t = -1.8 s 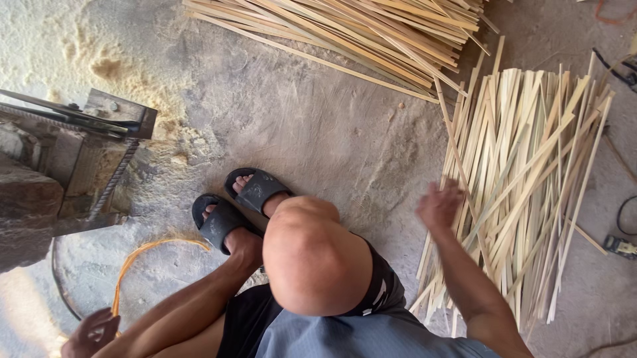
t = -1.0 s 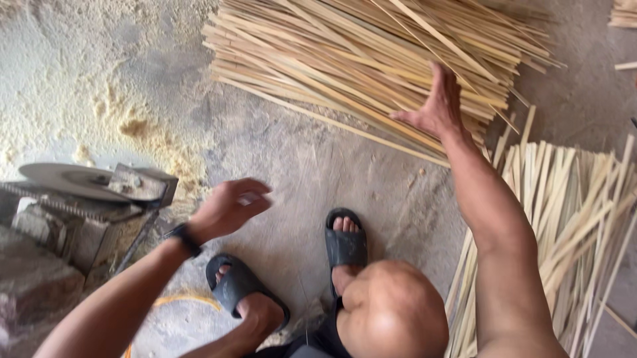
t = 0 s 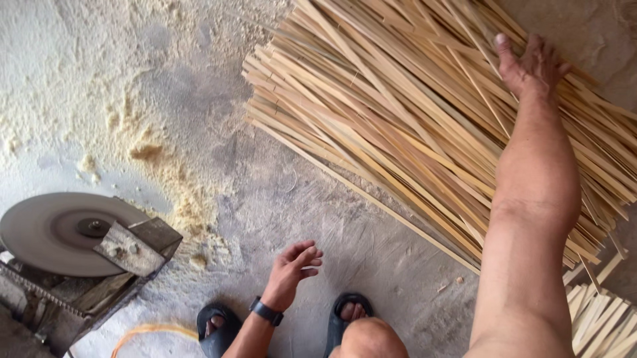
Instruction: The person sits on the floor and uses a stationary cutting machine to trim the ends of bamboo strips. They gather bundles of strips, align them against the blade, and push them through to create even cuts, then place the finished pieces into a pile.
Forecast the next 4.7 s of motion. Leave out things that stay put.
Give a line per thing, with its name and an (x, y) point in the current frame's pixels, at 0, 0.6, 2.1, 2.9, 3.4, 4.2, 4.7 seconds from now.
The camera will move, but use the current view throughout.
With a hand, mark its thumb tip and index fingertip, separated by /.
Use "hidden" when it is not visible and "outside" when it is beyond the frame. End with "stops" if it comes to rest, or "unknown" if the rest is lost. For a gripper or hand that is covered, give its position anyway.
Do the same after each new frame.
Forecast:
bundle of bamboo strips: hidden (506, 114) (385, 324) outside outside outside outside
left hand: (312, 249)/(315, 243) (328, 264)/(330, 256) (349, 346)/(367, 273) outside unknown
right hand: (499, 39)/(532, 36) (461, 116)/(517, 64) (407, 328)/(419, 302) outside outside outside outside

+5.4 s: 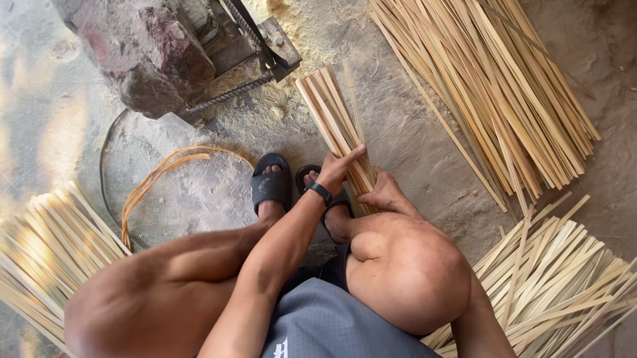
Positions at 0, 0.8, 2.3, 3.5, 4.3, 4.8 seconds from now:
bundle of bamboo strips: (343, 149) (346, 145) (330, 150) (307, 134) (306, 137) (299, 126)
bamboo strip: hidden hidden hidden hidden (335, 124) (327, 113)
left hand: (361, 147)/(358, 146) (353, 147)/(350, 141) (341, 145)/(340, 145) (290, 101)/(291, 91) (276, 94)/(281, 95) (281, 89)/(286, 88)
right hand: (359, 197)/(364, 173) (376, 176)/(377, 167) (366, 151)/(385, 125) (315, 120)/(317, 119) (318, 112)/(317, 102) (300, 90)/(298, 81)

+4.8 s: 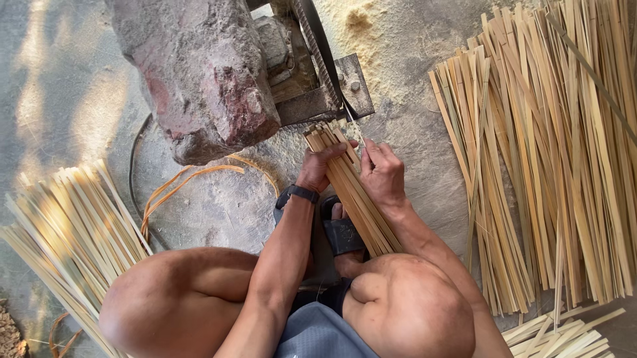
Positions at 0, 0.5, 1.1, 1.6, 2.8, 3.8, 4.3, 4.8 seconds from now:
bamboo strip: (383, 174) (399, 189) (428, 179) stops
bamboo strip: hidden hidden (359, 201) (379, 188) (380, 182) (381, 175) stops
bamboo strip: hidden hidden hidden hidden hidden (377, 194) (382, 193) (383, 177)
left hand: (343, 147)/(348, 142) (346, 149)/(345, 143) (344, 151)/(344, 148) (343, 147)/(348, 149) (341, 154)/(342, 137) (339, 159)/(346, 133) (345, 152)/(345, 138) (335, 154)/(339, 143)
right hand: (363, 150)/(364, 139) (383, 174)/(381, 165) (363, 197)/(364, 191) (379, 181)/(379, 168) (365, 164)/(366, 154) (366, 187)/(369, 176) (374, 180)/(373, 169) (370, 162)/(371, 152)

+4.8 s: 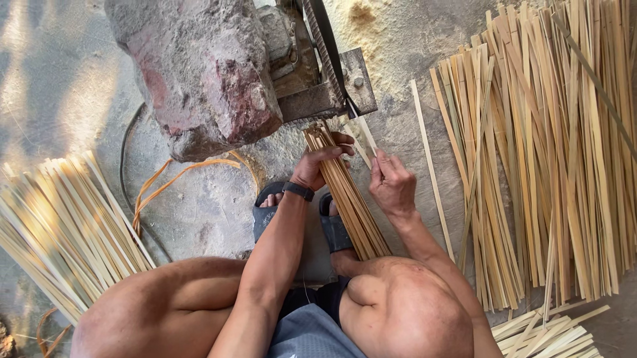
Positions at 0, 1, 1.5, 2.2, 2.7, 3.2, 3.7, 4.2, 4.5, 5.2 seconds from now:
bamboo strip: hidden (407, 169) (391, 180) hidden hidden hidden hidden hidden hidden hidden
bamboo strip: hidden hidden hidden (377, 183) (376, 163) (390, 184) hidden hidden hidden hidden
bamboo strip: hidden hidden hidden hidden hidden hidden (376, 162) (389, 183) (386, 177) hidden
left hand: (338, 150)/(342, 139) (337, 155)/(338, 148) (345, 150)/(342, 141) (352, 143)/(351, 135) (350, 147)/(348, 142) (348, 148)/(349, 137) (350, 148)/(350, 141) (351, 147)/(350, 140) (350, 146)/(348, 138) (353, 142)/(352, 137)
right hand: (372, 159)/(374, 148) (403, 161)/(413, 157) (379, 165)/(379, 153) (371, 173)/(380, 160) (358, 132)/(359, 129) (378, 173)/(380, 159) (361, 134)/(358, 134) (376, 169)/(374, 157) (372, 159)/(373, 153) (371, 169)/(377, 160)

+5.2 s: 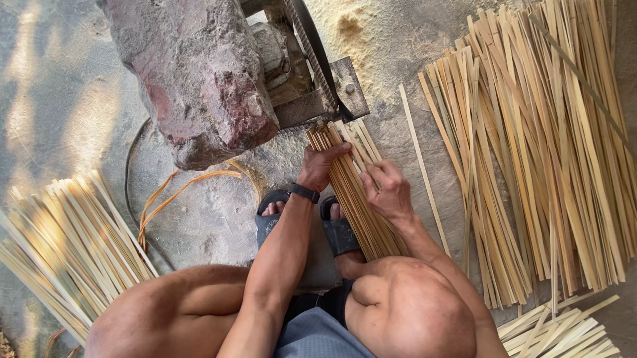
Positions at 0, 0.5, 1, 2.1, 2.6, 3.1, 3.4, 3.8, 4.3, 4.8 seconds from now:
bamboo strip: (371, 181) (368, 163) (376, 170) hidden hidden hidden hidden hidden hidden hidden
bamboo strip: hidden hidden hidden (377, 171) (392, 186) hidden hidden hidden hidden hidden
bamboo strip: hidden hidden hidden hidden hidden (381, 178) (368, 163) hidden hidden hidden
bamboo strip: hidden hidden hidden hidden hidden hidden hidden (374, 188) (369, 166) (374, 173)
left hand: (346, 146)/(345, 141) (343, 148)/(341, 144) (345, 148)/(343, 142) (341, 150)/(332, 142) (343, 153)/(340, 143) (342, 154)/(339, 139) (344, 155)/(340, 148) (346, 153)/(344, 148) (344, 154)/(340, 148) (343, 154)/(341, 141)
right hand: (365, 170)/(370, 161) (353, 138)/(353, 133) (360, 150)/(360, 141) (360, 152)/(361, 143) (375, 172)/(379, 163) (369, 160)/(368, 150) (350, 136)/(352, 127) (366, 176)/(367, 172) (355, 142)/(355, 134) (361, 150)/(361, 143)

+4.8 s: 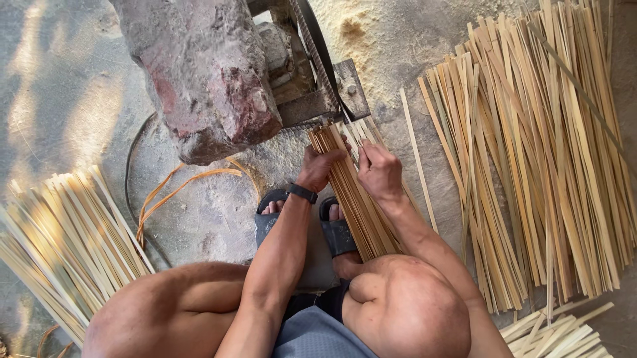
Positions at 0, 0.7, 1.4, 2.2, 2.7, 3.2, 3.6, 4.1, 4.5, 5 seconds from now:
bamboo strip: hidden hidden hidden (368, 186) (369, 164) (383, 183) hidden hidden hidden hidden
bamboo strip: hidden hidden hidden hidden hidden hidden hidden hidden (383, 171) (368, 160)
right hand: (361, 150)/(362, 142) (364, 156)/(365, 148) (366, 162)/(365, 159) (363, 179)/(365, 171) (356, 140)/(356, 133) (375, 174)/(371, 166) (367, 154)/(365, 153) (370, 163)/(374, 155) (373, 160)/(373, 149) (356, 139)/(355, 135)

